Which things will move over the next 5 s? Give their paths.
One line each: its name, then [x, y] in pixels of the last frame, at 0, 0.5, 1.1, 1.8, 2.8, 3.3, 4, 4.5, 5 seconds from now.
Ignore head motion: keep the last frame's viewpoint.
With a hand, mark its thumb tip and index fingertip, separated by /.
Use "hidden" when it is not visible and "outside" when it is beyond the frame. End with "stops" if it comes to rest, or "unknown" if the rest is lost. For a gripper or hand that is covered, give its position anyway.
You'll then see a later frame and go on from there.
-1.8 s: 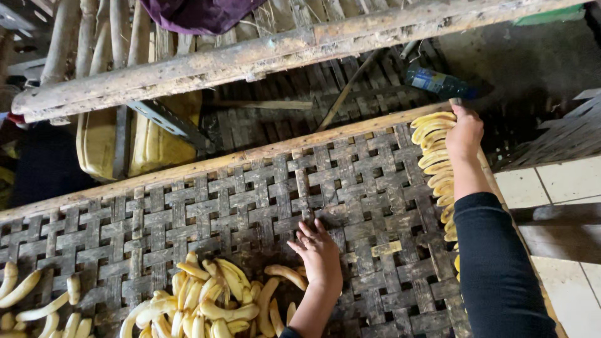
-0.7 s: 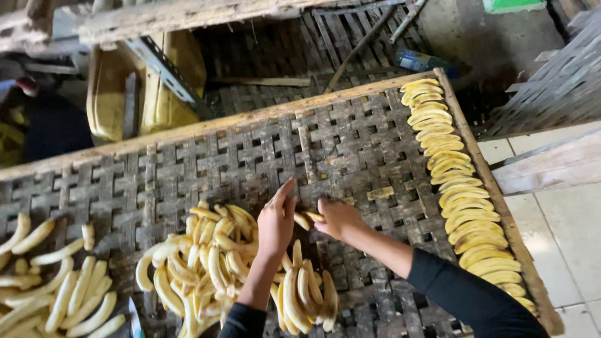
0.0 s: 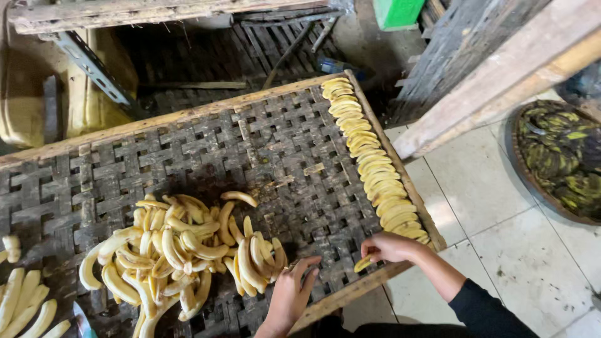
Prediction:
short peeled banana slice: [363, 263] [370, 268] [378, 266] stops
curved peeled banana slice: hidden hidden hidden [245, 261] [363, 259] [372, 256] stops
long peeled banana slice: hidden hidden hidden hidden [298, 280] [315, 275] [355, 244] [361, 246] [367, 246]
left hand: [315, 271]/[317, 260] [314, 286]/[315, 275] [235, 243]/[231, 243] [243, 265]/[241, 262] [292, 268]/[302, 265] [312, 266]/[319, 261] [342, 252]/[339, 242] [344, 255]/[350, 242] [199, 249]/[196, 240]
right hand: [372, 262]/[366, 257] [368, 263]/[366, 257] [304, 252]/[299, 247] [252, 268]/[253, 246] [360, 249]/[357, 246] [359, 231]/[353, 226] [359, 239]/[361, 232] [366, 233]/[364, 231] [370, 196]/[367, 194]

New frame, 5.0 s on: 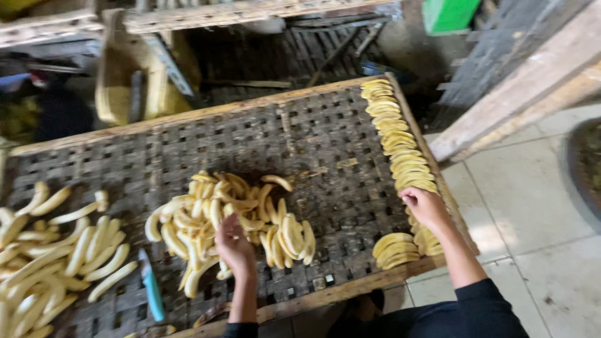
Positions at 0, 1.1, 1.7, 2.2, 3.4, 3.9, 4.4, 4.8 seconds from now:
peeled banana slice: hidden [293, 222] [335, 221] [382, 228] [388, 226] stops
curved yellow banana slice: hidden hidden [344, 244] [343, 248] [377, 217] [381, 217] stops
left hand: [238, 223]/[236, 215] [280, 220]/[290, 219] [329, 232]/[332, 231] [335, 242]/[339, 237] [351, 240]/[342, 234] [300, 223]/[299, 219] [264, 198]/[254, 187] [277, 197]/[263, 183]
right hand: [400, 195]/[398, 193] [312, 243]/[309, 225] [339, 234]/[336, 227] [379, 227]/[374, 226] [379, 222]/[380, 217] [388, 220]/[384, 213] [382, 215]/[375, 206] [381, 213]/[375, 205]

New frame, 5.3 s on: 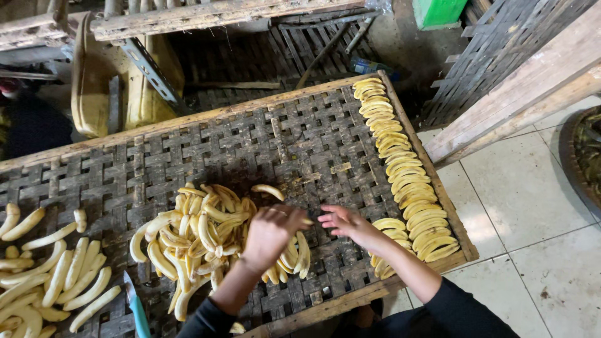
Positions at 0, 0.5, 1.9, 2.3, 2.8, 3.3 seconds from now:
peeled banana slice: [304, 222] [374, 221] [373, 218] [378, 216] stops
pale peeled banana piece: hidden hidden hidden hidden [295, 245] [331, 222]
left hand: [305, 220]/[299, 216] [299, 224]/[279, 204] [218, 227]/[210, 209] [224, 218]/[221, 204] [276, 245]/[290, 235] [333, 236]/[333, 226]
right hand: [332, 216]/[322, 208] [373, 213]/[369, 211] [378, 207]/[375, 206] [378, 208]/[378, 206] [306, 256]/[295, 228] [327, 229]/[328, 218]

